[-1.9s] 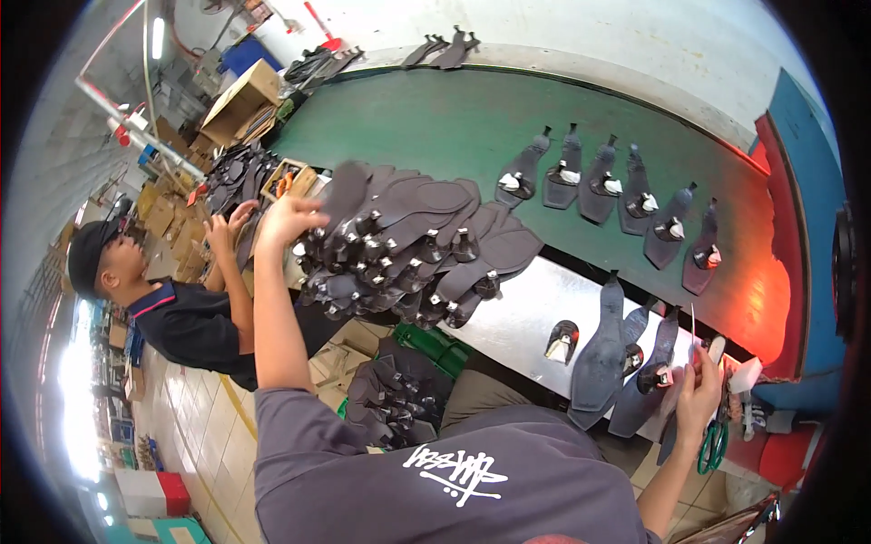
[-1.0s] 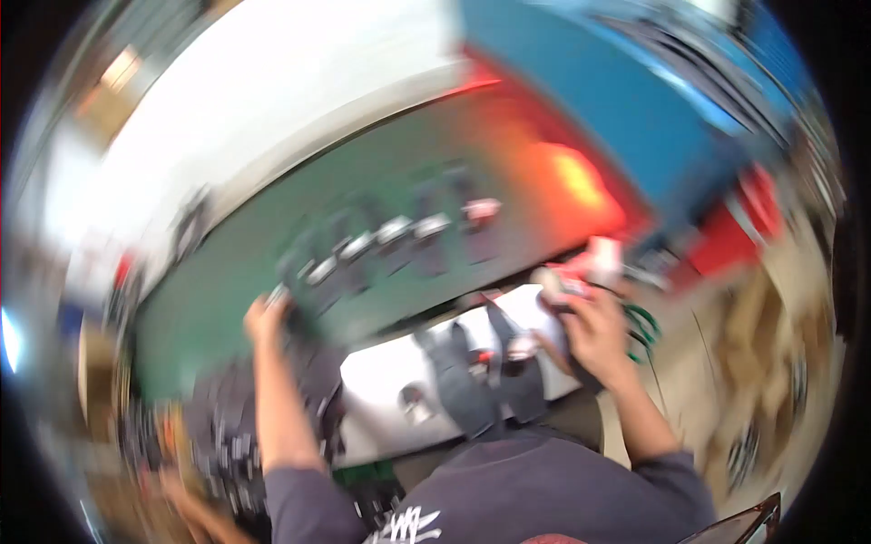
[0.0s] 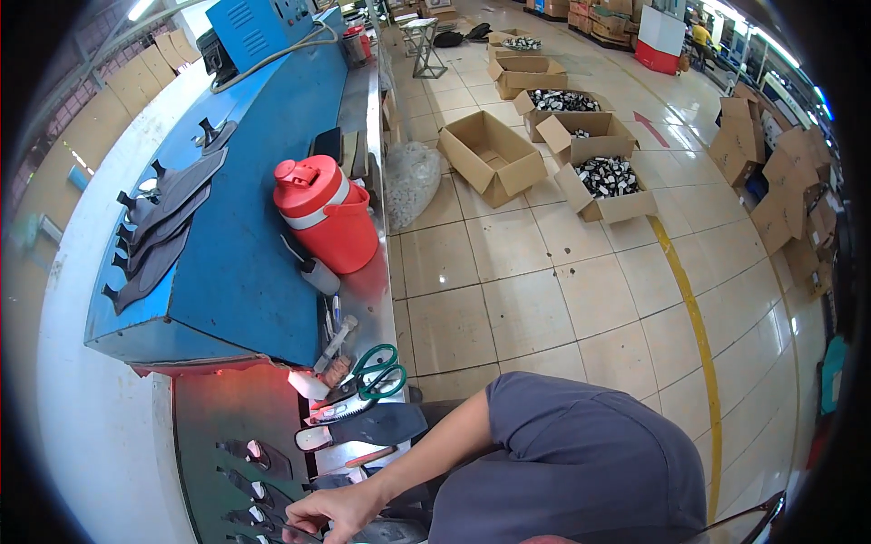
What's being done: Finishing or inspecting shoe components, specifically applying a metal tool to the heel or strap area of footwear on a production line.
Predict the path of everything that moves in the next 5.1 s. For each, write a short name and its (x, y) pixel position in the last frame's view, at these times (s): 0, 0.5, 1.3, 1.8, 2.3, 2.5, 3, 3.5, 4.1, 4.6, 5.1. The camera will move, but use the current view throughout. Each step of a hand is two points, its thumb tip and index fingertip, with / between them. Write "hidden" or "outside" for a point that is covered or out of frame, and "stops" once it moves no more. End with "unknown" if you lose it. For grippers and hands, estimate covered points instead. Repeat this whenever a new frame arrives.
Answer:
black shoe sole with heel: outside (347, 536) outside outside outside outside outside outside (388, 542) (394, 537) outside
left hand: outside outside outside outside outside outside outside outside outside outside/(368, 541) outside
right hand: outside/(318, 528) (343, 529)/(327, 503) outside outside outside outside outside outside outside (409, 541)/(392, 542) outside

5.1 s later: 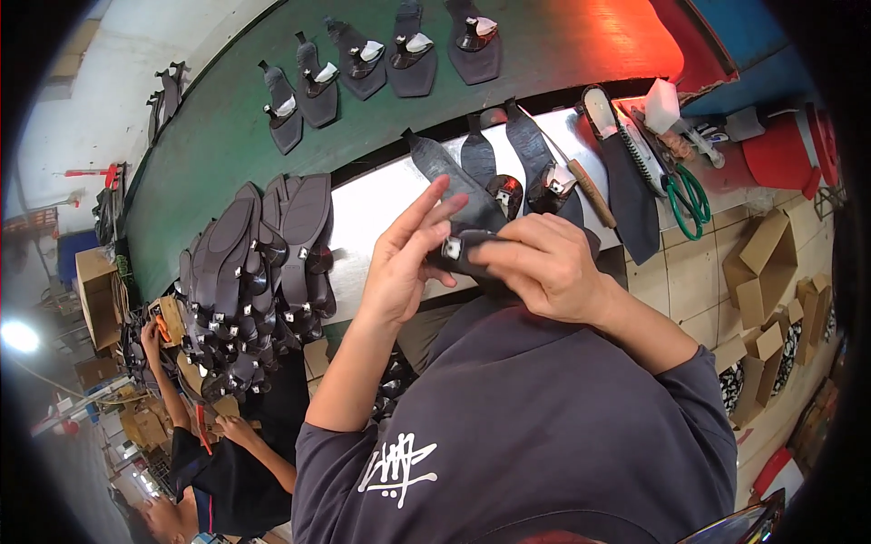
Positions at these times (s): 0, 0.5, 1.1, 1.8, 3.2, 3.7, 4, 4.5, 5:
metal tool with wooden handle: (574, 166) (574, 166) (574, 166) (565, 144) (457, 261) (436, 256) (426, 266) (425, 266) (478, 212)
black shoe sole with heel: (493, 256) (500, 262) (496, 273) (435, 170) (477, 202) (474, 187) (407, 137) (342, 157) (179, 230)
left hand: (439, 225)/(452, 193) (454, 247)/(476, 231) (459, 255)/(469, 253) (377, 226)/(396, 209) (324, 238)/(409, 234) (312, 234)/(388, 231) (324, 208)/(391, 206) (360, 203)/(386, 224) (182, 302)/(180, 289)
right hand: (496, 271)/(491, 251) (493, 259)/(510, 249) (491, 263)/(496, 254) (580, 163)/(575, 145) (463, 264)/(440, 244) (458, 266)/(453, 259) (455, 281)/(451, 273) (448, 275)/(451, 272) (501, 223)/(503, 237)

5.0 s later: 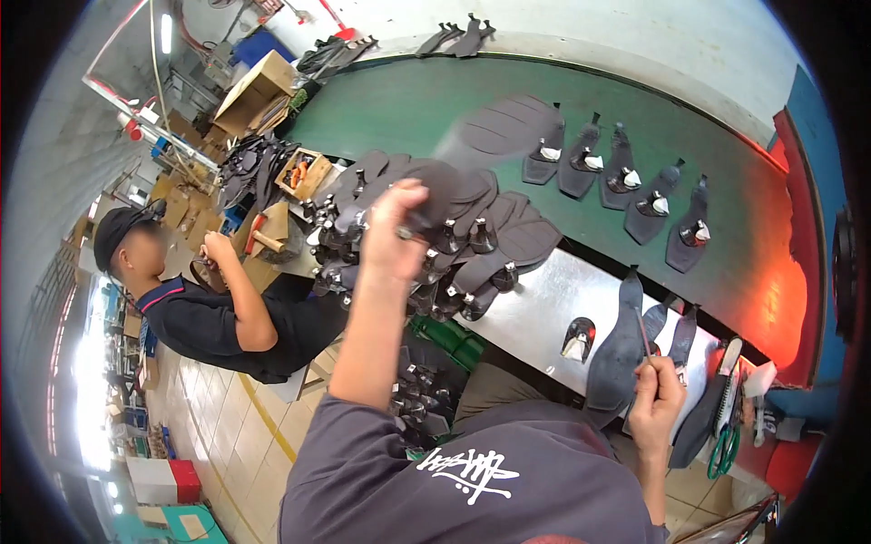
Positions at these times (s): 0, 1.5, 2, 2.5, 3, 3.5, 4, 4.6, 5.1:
metal tool with wooden handle: (646, 351) (708, 374) stops
black shoe sole with heel: (544, 150) (541, 133) (659, 337) (626, 356) (620, 366) stops
left hand: (412, 192)/(416, 182) (534, 146)/(539, 133) (621, 323)/(629, 312) (591, 343)/(603, 314) (592, 351)/(606, 326) (590, 356)/(605, 330) (575, 362)/(607, 338) (588, 362)/(620, 346) (593, 353)/(621, 331)
right hand: (650, 368)/(643, 377) (718, 377)/(727, 363) (687, 347)/(695, 299) (624, 385)/(647, 369) (623, 394)/(640, 357) (624, 394)/(638, 359) (622, 391)/(633, 357) (621, 388)/(634, 353) (622, 382)/(621, 375)

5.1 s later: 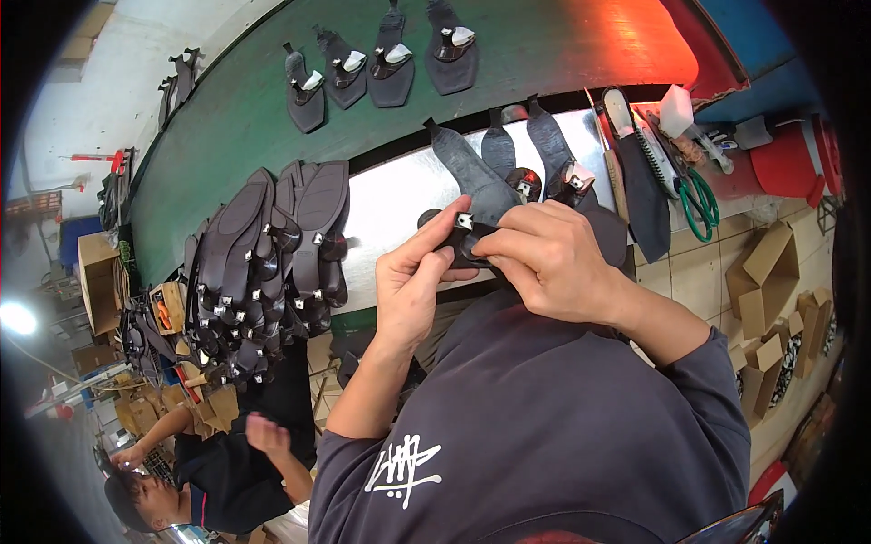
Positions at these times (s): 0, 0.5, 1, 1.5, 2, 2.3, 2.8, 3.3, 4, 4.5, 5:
metal tool with wooden handle: (610, 155) (610, 155) (610, 155) (610, 155) (610, 155) (604, 136) (601, 125) (473, 232) (478, 224) (457, 257) (463, 231)
black shoe sole with heel: (493, 245) (498, 247) (489, 247) (488, 250) (489, 254) (426, 146) (437, 160) (471, 146) (501, 161) (480, 154) (361, 156)
left hand: (449, 251)/(459, 205) (453, 244)/(458, 203) (427, 225)/(441, 185) (456, 241)/(471, 226) (467, 246)/(466, 246) (358, 213)/(373, 196) (382, 196)/(396, 187) (414, 190)/(436, 192) (346, 207)/(424, 211) (343, 203)/(408, 203) (380, 192)/(418, 192)
right hand: (503, 255)/(494, 251) (498, 273)/(491, 252) (493, 276)/(489, 256) (492, 255)/(510, 244) (497, 262)/(499, 247) (611, 144)/(613, 129) (627, 159)/(615, 116) (498, 239)/(474, 192) (490, 233)/(469, 226) (483, 264)/(476, 253) (485, 245)/(486, 243)

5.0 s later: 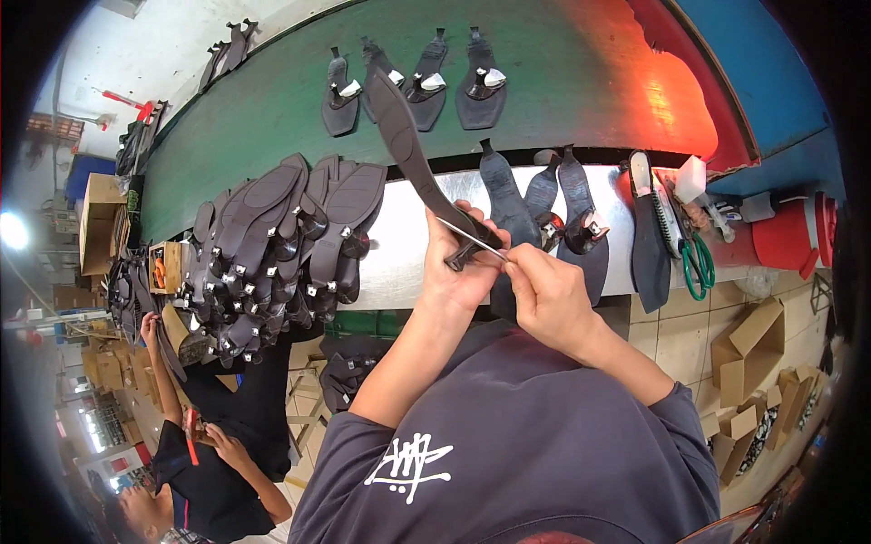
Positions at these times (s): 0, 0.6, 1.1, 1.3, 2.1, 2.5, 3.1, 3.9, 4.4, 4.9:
metal tool with wooden handle: (493, 252) (636, 178) (610, 229) (605, 214) (619, 226) (627, 232) stops
black shoe sole with heel: (415, 163) (271, 189) (208, 239) hidden hidden hidden hidden hidden hidden hidden
black shoe sole with heel: (582, 228) (582, 228) (582, 228) (582, 228) (625, 152) (606, 68) hidden hidden hidden hidden
plain dark grey shoe sole: (510, 211) (510, 211) (510, 211) (510, 211) (510, 211) (510, 211) (510, 211) (498, 199) (499, 198) (483, 174)
dark grey shoe sole with heel: (544, 215) (544, 215) (544, 215) (544, 215) (544, 215) (544, 215) (544, 215) (526, 231) (528, 235) (521, 218)
glossy black shoe heel: (465, 249) (465, 249) (465, 249) (465, 249) (471, 267) (476, 259) (465, 256) (502, 235) (500, 235) (503, 210)
left hand: (424, 201)/(459, 209) (246, 186)/(276, 186) (209, 237)/(203, 248) (195, 230)/(180, 228) (489, 278)/(471, 248) (498, 273)/(480, 246) (474, 271)/(461, 237) (508, 246)/(493, 212) (510, 254)/(504, 216) (510, 229)/(494, 196)
right hand: (511, 268)/(513, 266) (652, 206)/(649, 191) (613, 250)/(624, 226) (583, 247)/(604, 212) (622, 162)/(619, 137) (629, 57)/(627, 54) (613, 69)/(619, 66) (520, 232)/(565, 191) (507, 236)/(537, 195) (514, 226)/(515, 172)

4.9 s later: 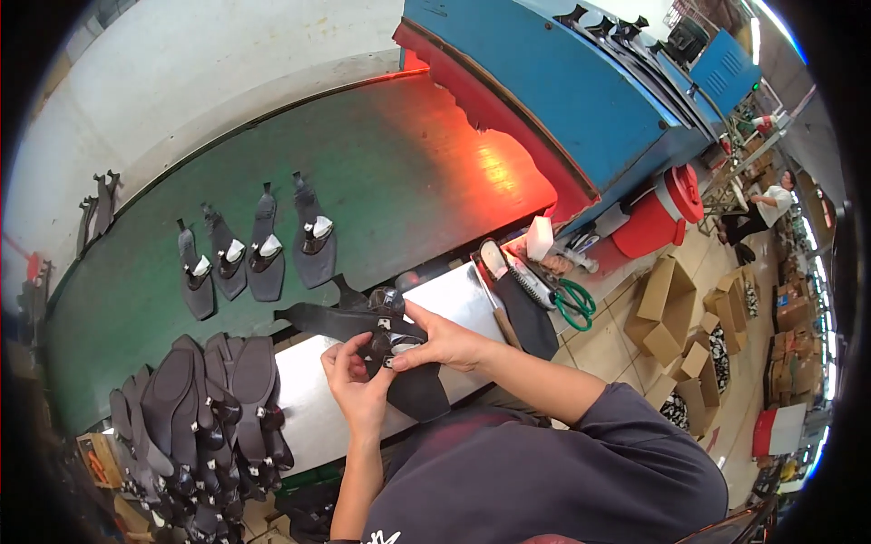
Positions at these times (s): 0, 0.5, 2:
plain dark grey shoe sole: (351, 326) (435, 190) hidden
dark grey shoe sole with heel: (397, 351) (452, 196) hidden
glossy black shoe heel: (380, 355) (447, 179) hidden
left hand: (392, 361)/(367, 338) (431, 354)/(395, 318) (416, 355)/(410, 342)
right hand: (395, 364)/(377, 311) (443, 174)/(441, 163) (517, 156)/(527, 160)

